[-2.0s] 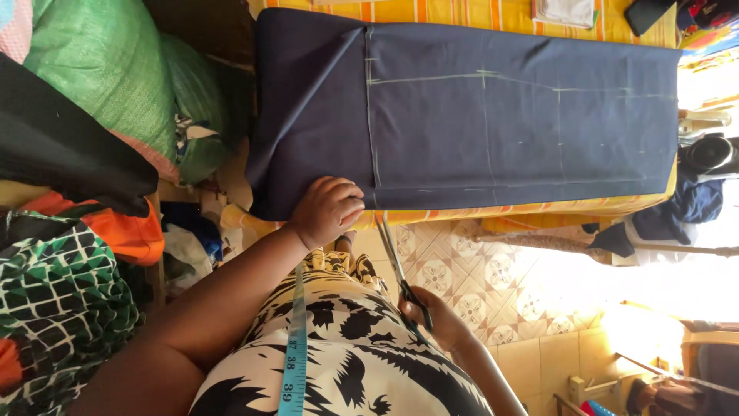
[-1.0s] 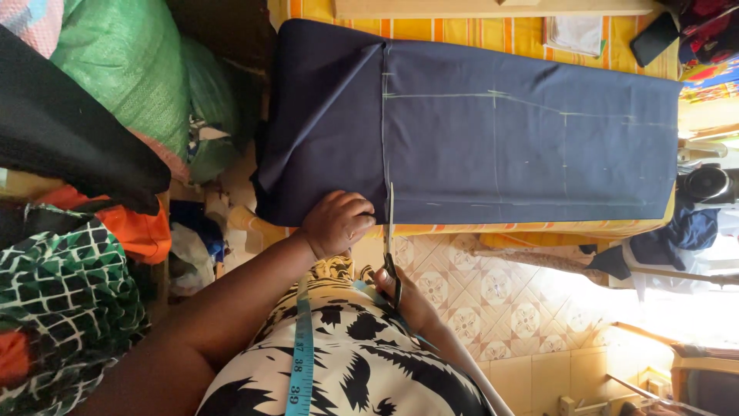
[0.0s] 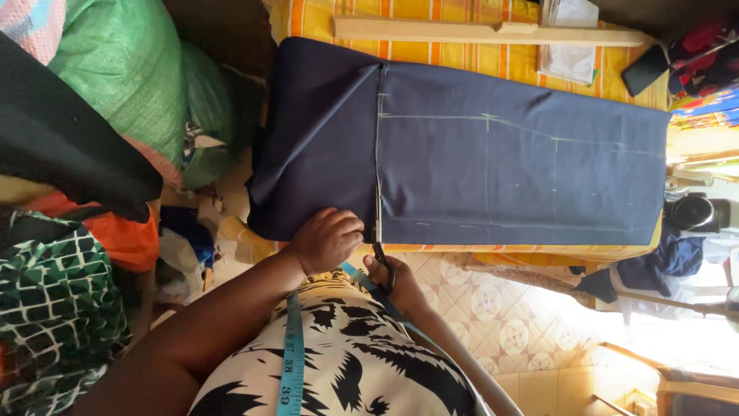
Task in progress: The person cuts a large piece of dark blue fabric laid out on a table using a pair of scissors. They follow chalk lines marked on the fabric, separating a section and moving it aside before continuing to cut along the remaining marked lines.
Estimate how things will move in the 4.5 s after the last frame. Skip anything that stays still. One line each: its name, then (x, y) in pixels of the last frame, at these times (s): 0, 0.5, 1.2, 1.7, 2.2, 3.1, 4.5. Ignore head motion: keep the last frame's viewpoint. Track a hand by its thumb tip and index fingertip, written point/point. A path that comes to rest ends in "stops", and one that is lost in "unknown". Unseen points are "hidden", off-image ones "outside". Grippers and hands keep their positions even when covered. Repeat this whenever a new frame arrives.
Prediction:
black-handled scissors: (379, 237) (381, 207) (387, 158) (384, 143) (383, 125) (385, 93) (386, 87)
dark blue fabric offcut: (315, 141) (317, 138) (322, 120) (323, 122) (325, 116) (321, 118) (320, 120)
left hand: (363, 240)/(359, 240) (360, 250)/(359, 239) (294, 184)/(292, 179) (335, 195)/(320, 163) stops
right hand: (365, 256)/(373, 275) (370, 223)/(375, 244) (382, 164)/(373, 189) (372, 155)/(370, 178) (368, 139)/(374, 158) (372, 98)/(374, 120) (370, 100)/(376, 118)

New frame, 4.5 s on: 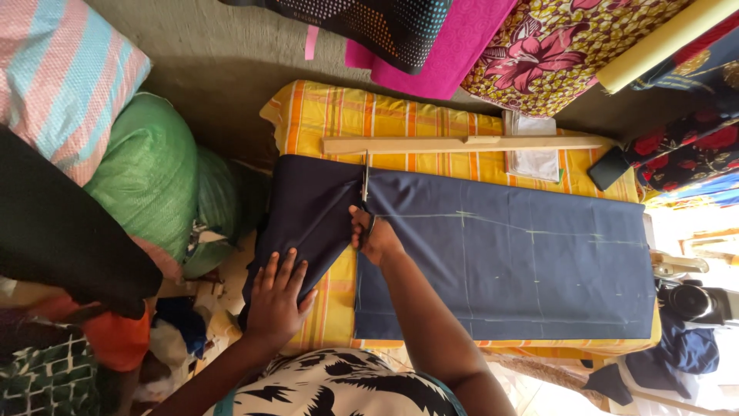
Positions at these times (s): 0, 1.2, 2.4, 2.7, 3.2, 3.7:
black-handled scissors: (365, 196) (364, 194) (497, 313) (454, 303) (285, 318) (545, 343)
dark blue fabric offcut: (305, 225) (303, 226) (257, 248) (213, 333) (245, 327) (393, 368)
left hand: (315, 290)/(305, 263) (313, 289)/(303, 262) (242, 308)/(242, 315) (206, 344)/(208, 339) (249, 392)/(254, 366) (271, 366)/(279, 325)
right hand: (351, 207)/(356, 221) (349, 207)/(357, 221) (478, 313)/(474, 323) (422, 322)/(427, 316) (263, 396)/(270, 364) outside/(449, 405)

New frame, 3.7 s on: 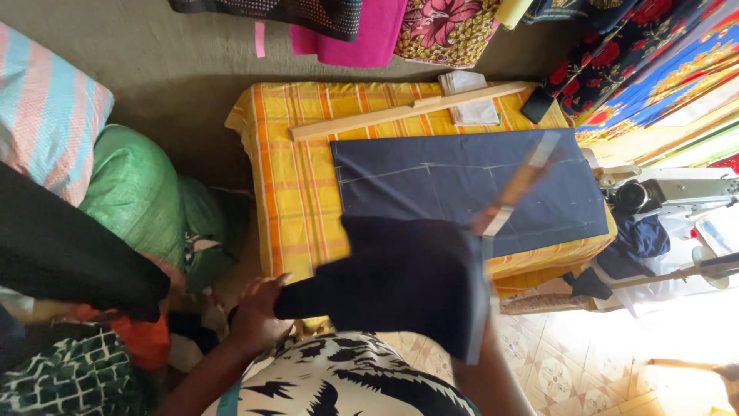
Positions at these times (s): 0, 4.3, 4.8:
dark blue fabric offcut: (398, 277) (283, 90) (283, 90)
chalk-marked dark blue fabric: (468, 191) (449, 191) (452, 191)
left hand: (293, 315)/(292, 276) (344, 251)/(345, 240) (349, 258)/(351, 245)

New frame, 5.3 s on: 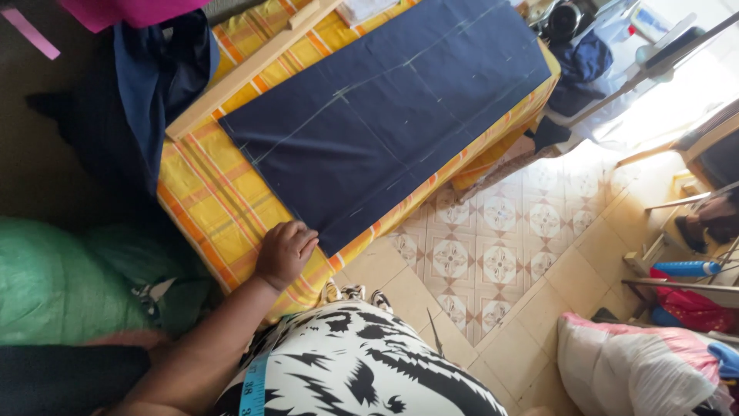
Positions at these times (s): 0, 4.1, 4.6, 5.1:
black-handled scissors: (438, 342) hidden (543, 218) (499, 41)
chalk-marked dark blue fabric: (390, 113) (412, 113) stops

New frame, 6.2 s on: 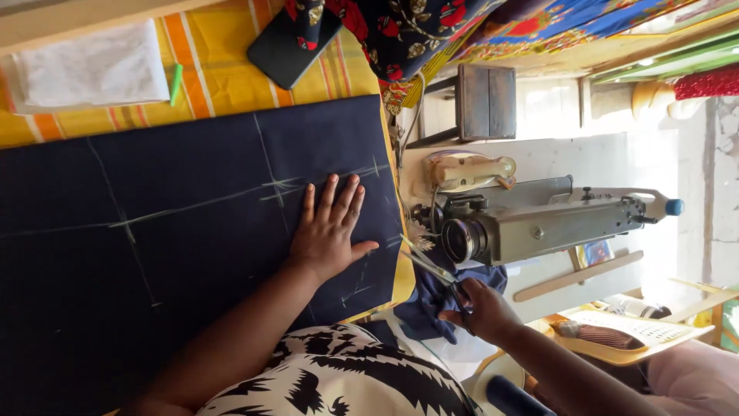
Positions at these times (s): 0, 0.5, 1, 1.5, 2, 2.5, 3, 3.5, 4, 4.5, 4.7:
black-handled scissors: (440, 273) (427, 278) (417, 268) (416, 273) (422, 281) (425, 281) (420, 278) (412, 250) (411, 251) (403, 231) (403, 229)
right hand: (440, 316)/(466, 303) (418, 312)/(441, 302) (405, 295)/(413, 283) (408, 310)/(418, 295) (414, 322)/(429, 309) (417, 323)/(434, 304) (411, 317)/(428, 302) (404, 292)/(418, 285) (402, 290)/(419, 288) (390, 265)/(411, 258) (394, 262)/(411, 262)

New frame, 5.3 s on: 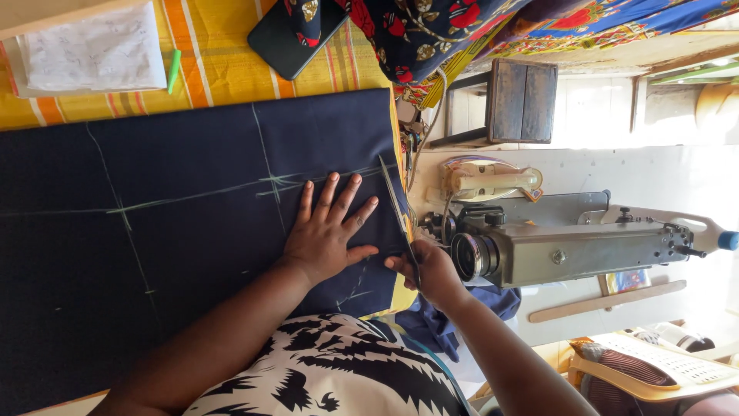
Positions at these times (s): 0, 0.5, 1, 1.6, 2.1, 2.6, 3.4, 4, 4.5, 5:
black-handled scissors: (403, 224) (405, 220) (440, 279) (432, 295) (416, 275) (417, 275) (411, 244) (409, 237) (402, 219) (451, 192)
right hand: (383, 259)/(399, 262) (392, 256)/(405, 260) (429, 318)/(439, 314) (424, 338)/(440, 328) (399, 314)/(418, 308) (396, 312)/(426, 306) (394, 284)/(419, 279) (395, 278)/(416, 279) (385, 252)/(405, 254) (452, 232)/(469, 219)

